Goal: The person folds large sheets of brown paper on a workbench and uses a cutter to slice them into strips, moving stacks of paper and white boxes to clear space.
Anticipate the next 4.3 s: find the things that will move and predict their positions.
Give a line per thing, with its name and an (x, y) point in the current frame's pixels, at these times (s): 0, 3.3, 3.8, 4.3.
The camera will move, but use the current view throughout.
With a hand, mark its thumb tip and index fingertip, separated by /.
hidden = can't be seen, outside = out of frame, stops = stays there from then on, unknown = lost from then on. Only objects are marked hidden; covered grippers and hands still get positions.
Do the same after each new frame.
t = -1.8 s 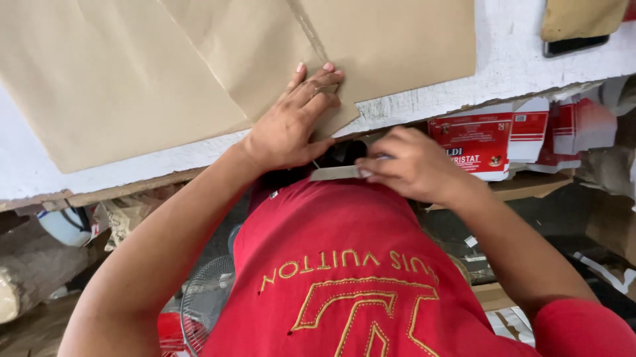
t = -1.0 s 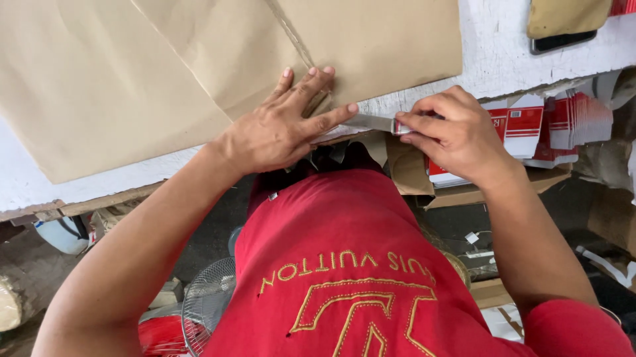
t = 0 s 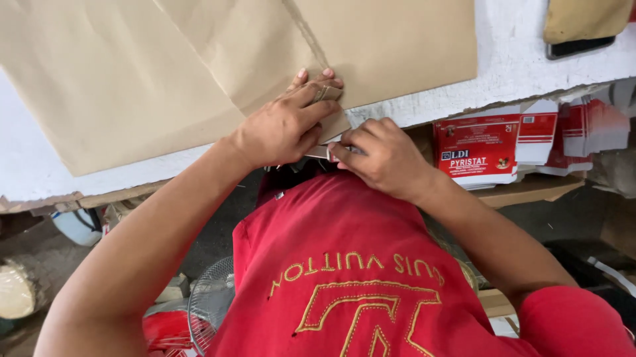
cutter knife with red-and-white wrapped handle: (329, 153) (628, 55) stops
long folded brown paper strip: (253, 55) outside outside (180, 30)
right hand: (341, 166)/(335, 150) outside outside outside

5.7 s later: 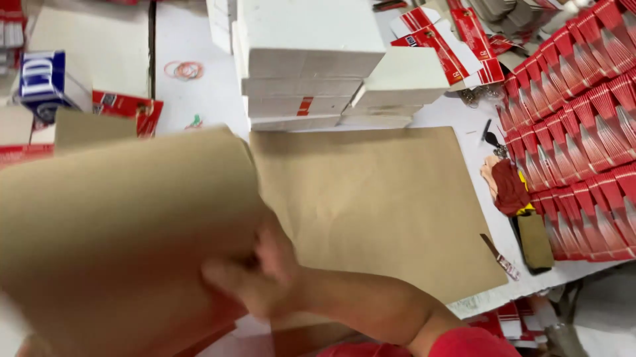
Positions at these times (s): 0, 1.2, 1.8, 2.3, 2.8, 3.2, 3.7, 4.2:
cutter knife with red-and-white wrapped handle: (500, 257) (500, 257) (500, 257) (500, 257) (500, 257) (492, 227) (480, 270) (470, 281)
long folded brown paper strip: (129, 233) (328, 273) (388, 249) (334, 232) (413, 232) (394, 215) (406, 224) (402, 222)
right hand: (212, 267)/(212, 202) (404, 284)/(396, 231) (461, 262)/(450, 244) (440, 288)/(431, 280) (453, 309)/(450, 312) (485, 247)/(488, 233) (473, 276)/(464, 269) (463, 290)/(454, 279)

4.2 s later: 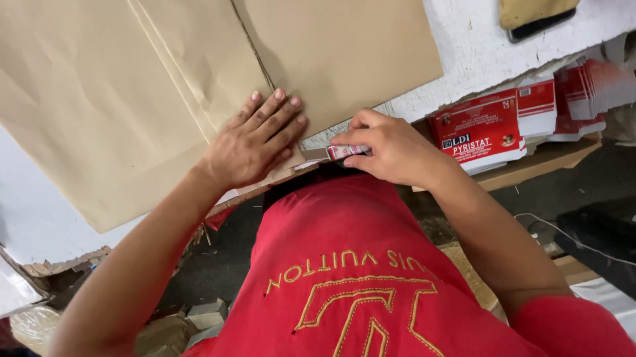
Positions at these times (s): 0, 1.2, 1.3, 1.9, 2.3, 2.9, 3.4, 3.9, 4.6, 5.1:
cutter knife with red-and-white wrapped handle: (332, 153) (226, 198) (225, 202) (307, 196) (325, 162) (321, 154) (317, 154) (310, 157) (274, 179) (268, 207)
long folded brown paper strip: (209, 64) (203, 81) (204, 88) (212, 74) (209, 66) (210, 67) (207, 65) (209, 67) (213, 67) (202, 63)
left hand: (290, 148)/(301, 116) (276, 157)/(292, 111) (277, 158)/(293, 113) (282, 178)/(291, 123) (279, 168)/(300, 121) (282, 176)/(298, 124) (285, 174)/(298, 122) (278, 168)/(298, 125) (279, 149)/(296, 125) (276, 175)/(294, 128)
right hand: (345, 160)/(334, 143) (270, 196)/(259, 183) (264, 199)/(255, 185) (344, 200)/(341, 184) (360, 168)/(355, 147) (362, 163)/(356, 142) (356, 160)/(350, 140) (347, 161)/(336, 144) (307, 181)/(299, 166) (313, 204)/(303, 189)

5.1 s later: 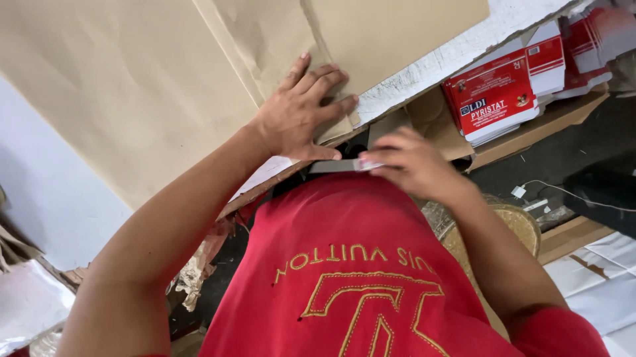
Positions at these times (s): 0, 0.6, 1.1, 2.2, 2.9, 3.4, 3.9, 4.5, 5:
cutter knife with red-and-white wrapped handle: (356, 165) (395, 146) (402, 153) (408, 121) (346, 142) hidden hidden outside outside
long folded brown paper strip: (266, 45) (258, 27) (249, 19) (324, 47) outside outside (480, 102) (311, 61) (304, 32)
left hand: (338, 149)/(353, 100) (336, 140)/(355, 97) (329, 154)/(354, 91) outside outside (105, 177)/outside (315, 167)/(310, 126) (285, 81)/(254, 54) outside
right hand: (373, 175)/(363, 161) (403, 165)/(403, 141) (390, 159)/(397, 150) (382, 124)/(384, 133) (326, 138)/(329, 153) (580, 104)/(600, 90) unknown

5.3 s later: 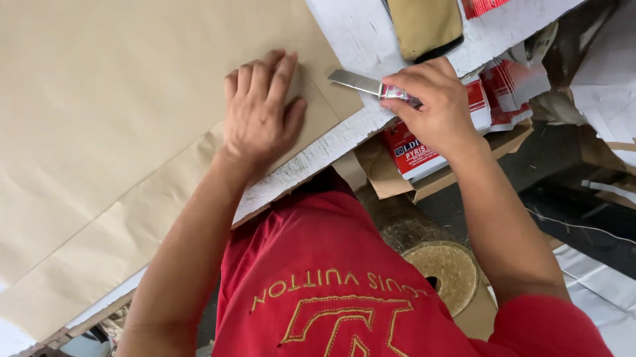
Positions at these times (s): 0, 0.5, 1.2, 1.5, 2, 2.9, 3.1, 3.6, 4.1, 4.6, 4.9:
cutter knife with red-and-white wrapped handle: (379, 88) (374, 87) (378, 110) (379, 111) (396, 124) (362, 137) (374, 149) (338, 155) (330, 176) (317, 176) (299, 176)
long folded brown paper strip: (169, 198) (169, 212) (182, 208) (184, 192) (200, 177) (258, 185) (260, 184) (252, 185) (252, 187) (265, 135) (236, 155)
left hand: (302, 101)/(294, 67) (306, 106)/(316, 76) (335, 114)/(351, 97) (332, 132)/(355, 106) (344, 139)/(365, 104) (345, 138)/(366, 104) (345, 138)/(364, 103) (343, 136)/(364, 103) (342, 135)/(364, 103) (257, 187)/(280, 157) (235, 198)/(255, 160)
right hand: (384, 104)/(387, 80) (379, 100)/(381, 79) (390, 118)/(382, 102) (389, 121)/(384, 106) (404, 134)/(396, 120) (369, 149)/(368, 139) (374, 158)/(370, 147) (343, 167)/(340, 158) (333, 184)/(328, 175) (320, 187)/(321, 167) (304, 180)/(303, 170)

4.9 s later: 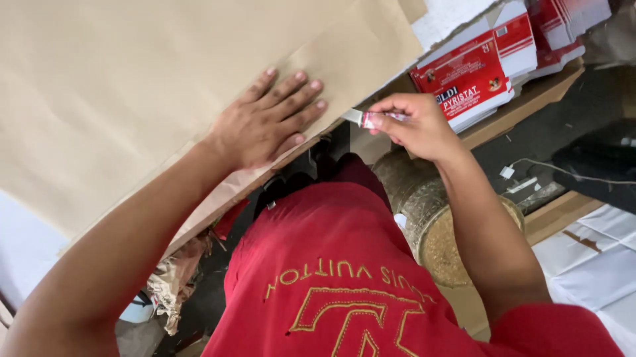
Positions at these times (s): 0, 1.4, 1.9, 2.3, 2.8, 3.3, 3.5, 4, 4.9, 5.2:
cutter knife with red-and-white wrapped handle: (365, 119) (362, 123) (351, 126) (340, 128) (322, 132) (336, 140) (326, 143) (311, 170) (260, 208) (242, 216)
long folded brown paper strip: (308, 94) (265, 138) (221, 167) (234, 154) (260, 129) (293, 120) (297, 113) (292, 106) stops
left hand: (307, 138)/(326, 100) (331, 122)/(347, 95) (354, 84)/(353, 56) unknown

